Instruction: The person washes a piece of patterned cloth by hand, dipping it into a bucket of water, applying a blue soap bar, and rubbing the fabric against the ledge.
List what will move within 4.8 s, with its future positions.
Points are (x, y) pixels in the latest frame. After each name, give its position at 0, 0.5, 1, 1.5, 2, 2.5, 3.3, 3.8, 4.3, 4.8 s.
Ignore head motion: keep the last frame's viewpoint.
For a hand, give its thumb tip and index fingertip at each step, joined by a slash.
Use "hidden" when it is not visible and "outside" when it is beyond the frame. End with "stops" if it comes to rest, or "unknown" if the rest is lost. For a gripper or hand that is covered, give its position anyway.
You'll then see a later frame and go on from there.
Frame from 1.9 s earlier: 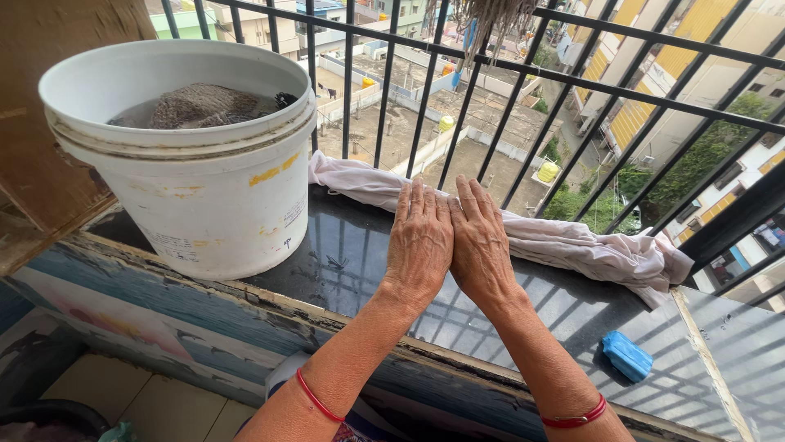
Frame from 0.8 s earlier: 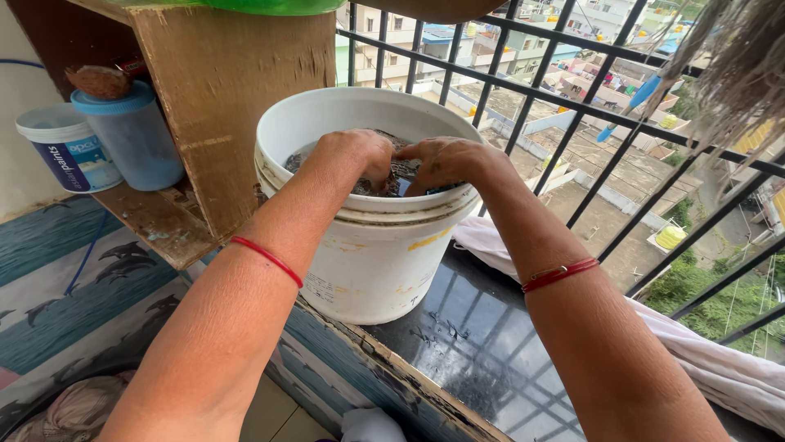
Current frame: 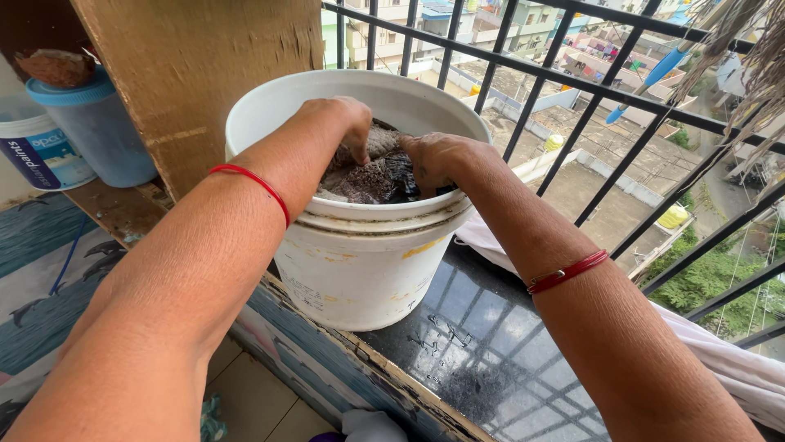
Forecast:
teal patterned cloth: (405, 184) (405, 184) (405, 184) (405, 184) (459, 170) (451, 138) (423, 174) (419, 141) (397, 115) (430, 75)
brown shaggy cloth: (368, 169) (380, 164) (387, 167) (392, 145) (396, 117) (381, 84) (357, 96) (333, 121) (276, 185) (276, 185)
left hand: (363, 169)/(351, 139) (382, 97)/(375, 108) (389, 162)/(371, 124) (398, 40)/(386, 70) (419, 41)/(394, 34) (398, 27)/(361, 52) outside/(323, 30) (428, 55)/(425, 16) (308, 37)/(316, 48) (375, 7)/outside
right hand: (424, 181)/(405, 140) (403, 173)/(440, 104) (406, 182)/(424, 112) (389, 134)/(458, 59) (455, 92)/(452, 71) (450, 22)/(460, 8) (420, 131)/(415, 130) (413, 47)/(409, 80) (417, 50)/(418, 49) outside

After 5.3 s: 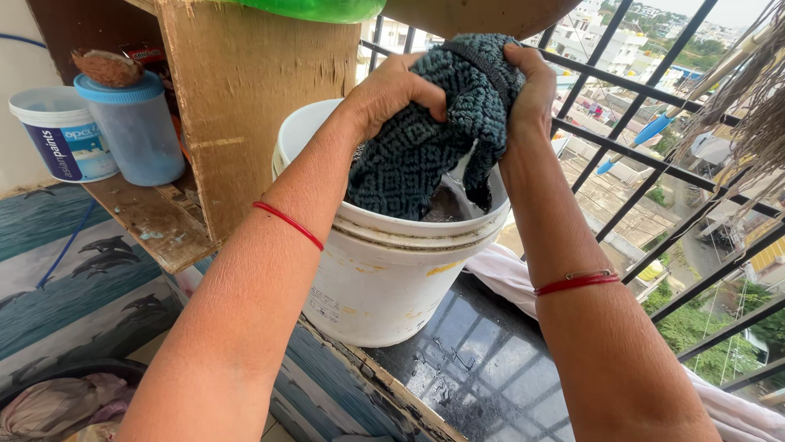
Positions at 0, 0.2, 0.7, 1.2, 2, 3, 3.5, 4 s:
teal patterned cloth: (435, 129) (444, 115) (474, 112) (424, 196) (427, 169) (590, 138) (582, 344) (625, 360)
left hand: (435, 119)/(449, 85) (436, 87)/(446, 59) (435, 88)/(413, 46) (418, 137)/(389, 125) (432, 115)/(403, 133) (620, 52)/(524, 39) (569, 329)/(542, 273) (584, 382)/(558, 297)
right hand: (513, 52)/(492, 51) (506, 53)/(446, 67) (546, 44)/(464, 51) (431, 177)/(419, 172) (426, 160)/(424, 149) (610, 121)/(592, 102) (629, 365)/(624, 366) (699, 407)/(703, 407)

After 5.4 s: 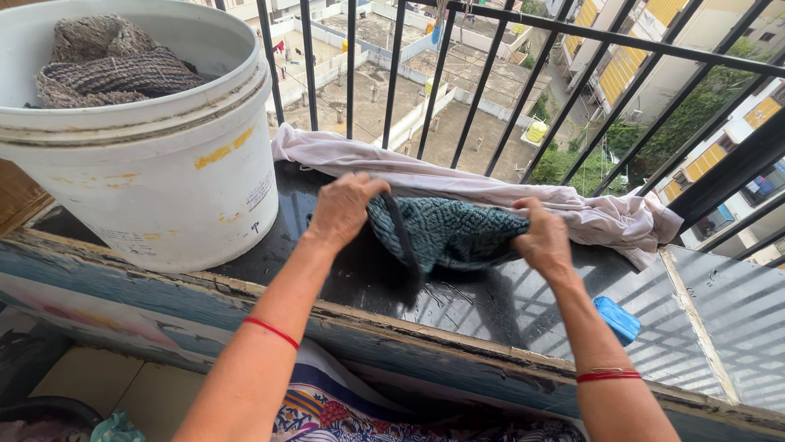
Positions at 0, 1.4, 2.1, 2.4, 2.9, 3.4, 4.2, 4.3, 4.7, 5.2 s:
teal patterned cloth: (444, 236) (440, 199) (416, 232) (425, 246) (426, 257) (440, 219) (446, 247) (448, 247) (449, 240) (445, 241)
blue soap bar: (617, 319) (617, 319) (617, 319) (617, 319) (617, 319) (617, 319) (608, 306) (614, 304) (498, 224) (504, 238)
left hand: (362, 189)/(386, 189) (370, 119)/(374, 124) (338, 171)/(345, 147) (355, 227)/(361, 175) (338, 259)/(345, 216) (341, 195)/(355, 192) (440, 240)/(426, 215) (445, 248)/(423, 209) (460, 268)/(429, 199) (455, 280)/(420, 206)
right hand: (518, 238)/(518, 203) (531, 175)/(527, 184) (518, 223)/(513, 203) (507, 241)/(526, 230) (492, 267)/(497, 247) (557, 223)/(567, 201) (596, 318)/(600, 288) (602, 303)/(609, 283) (479, 232)/(485, 218) (492, 241)/(511, 222)

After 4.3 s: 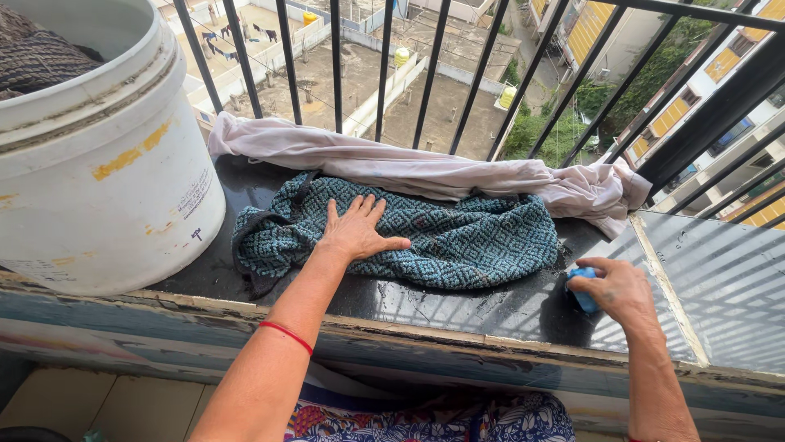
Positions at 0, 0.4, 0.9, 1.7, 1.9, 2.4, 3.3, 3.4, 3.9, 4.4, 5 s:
blue soap bar: (584, 286) (458, 216) (464, 227) (437, 208) (430, 203) (414, 222) (513, 217) (507, 214) (478, 213) (461, 227) (459, 220)
left hand: (407, 242)/(382, 201) (425, 262)/(387, 190) (420, 277)/(377, 199) (408, 278)/(367, 190) (411, 279)/(367, 192) (407, 275)/(372, 202) (386, 182)/(370, 177) (376, 176)/(361, 168) (400, 222)/(374, 179) (389, 206)/(366, 173) (377, 192)/(358, 173)
right hand: (572, 284)/(579, 262) (441, 223)/(447, 206) (457, 230)/(475, 208) (371, 222)/(372, 196) (436, 210)/(447, 191) (416, 226)/(416, 203) (500, 225)/(520, 197) (497, 233)/(510, 228) (450, 213)/(480, 200) (453, 229)/(472, 222) (446, 218)/(459, 211)

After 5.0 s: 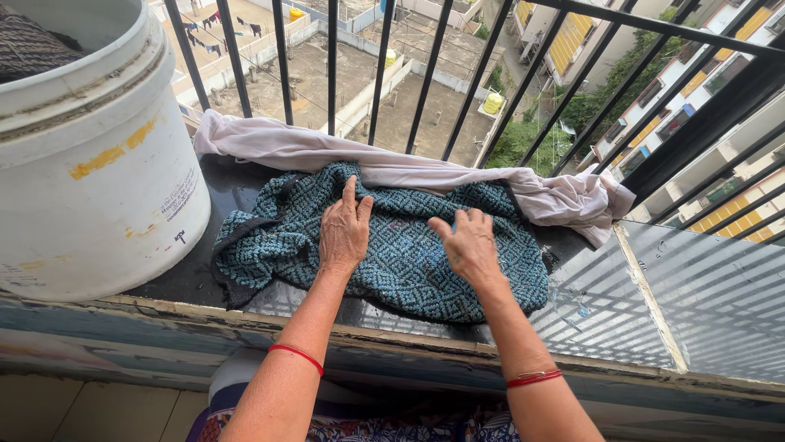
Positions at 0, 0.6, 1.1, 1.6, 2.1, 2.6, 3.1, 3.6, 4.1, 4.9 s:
teal patterned cloth: (392, 252) (396, 252) (384, 250) (394, 245) (402, 243) (395, 255) (399, 273) (402, 267) (398, 268) (393, 266)
blue soap bar: (455, 228) (485, 232) (414, 236) (315, 235) (352, 251) (474, 229) (465, 231) (455, 233) (394, 227) (409, 244)
left hand: (370, 196)/(351, 176) (386, 223)/(360, 191) (304, 224)/(291, 206) (261, 222)/(248, 194) (269, 219)/(253, 201) (396, 240)/(397, 207) (394, 228)/(374, 212) (374, 227)/(365, 206) (371, 228)/(365, 209) (364, 224)/(351, 196)
right hand: (439, 224)/(452, 218) (489, 241)/(482, 217) (402, 240)/(406, 229) (308, 246)/(310, 232) (344, 256)/(344, 248) (464, 231)/(474, 201) (514, 261)/(522, 248) (446, 240)/(446, 217) (392, 235)/(380, 209) (405, 254)/(394, 231)

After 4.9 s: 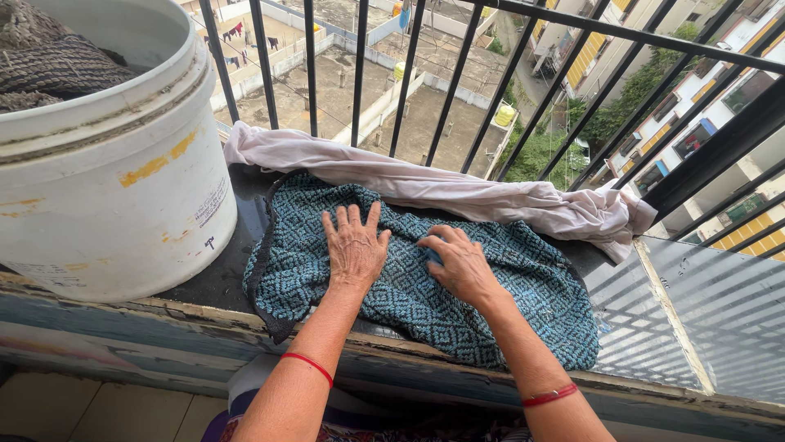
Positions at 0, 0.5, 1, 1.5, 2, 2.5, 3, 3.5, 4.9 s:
teal patterned cloth: (417, 276) (433, 276) (455, 276) (449, 275) (446, 280) (445, 281) (470, 298) (473, 301) (466, 274)
blue soap bar: (434, 255) (478, 259) (390, 246) (361, 234) hidden hidden hidden (436, 235) (512, 251)
left hand: (389, 234)/(377, 206) (432, 217)/(421, 205) (372, 277)/(343, 209) (325, 246)/(343, 243) (295, 261)/(316, 262) (296, 246)/(320, 251) (330, 257)/(362, 258) (383, 273)/(379, 273) (432, 260)/(453, 236)
right hand: (429, 265)/(419, 242) (474, 277)/(476, 247) (385, 253)/(388, 224) (354, 243)/(358, 225) (369, 221)/(369, 184) (402, 194)/(401, 191) (532, 203)/(537, 197) (427, 244)/(427, 229) (500, 255)/(511, 231)

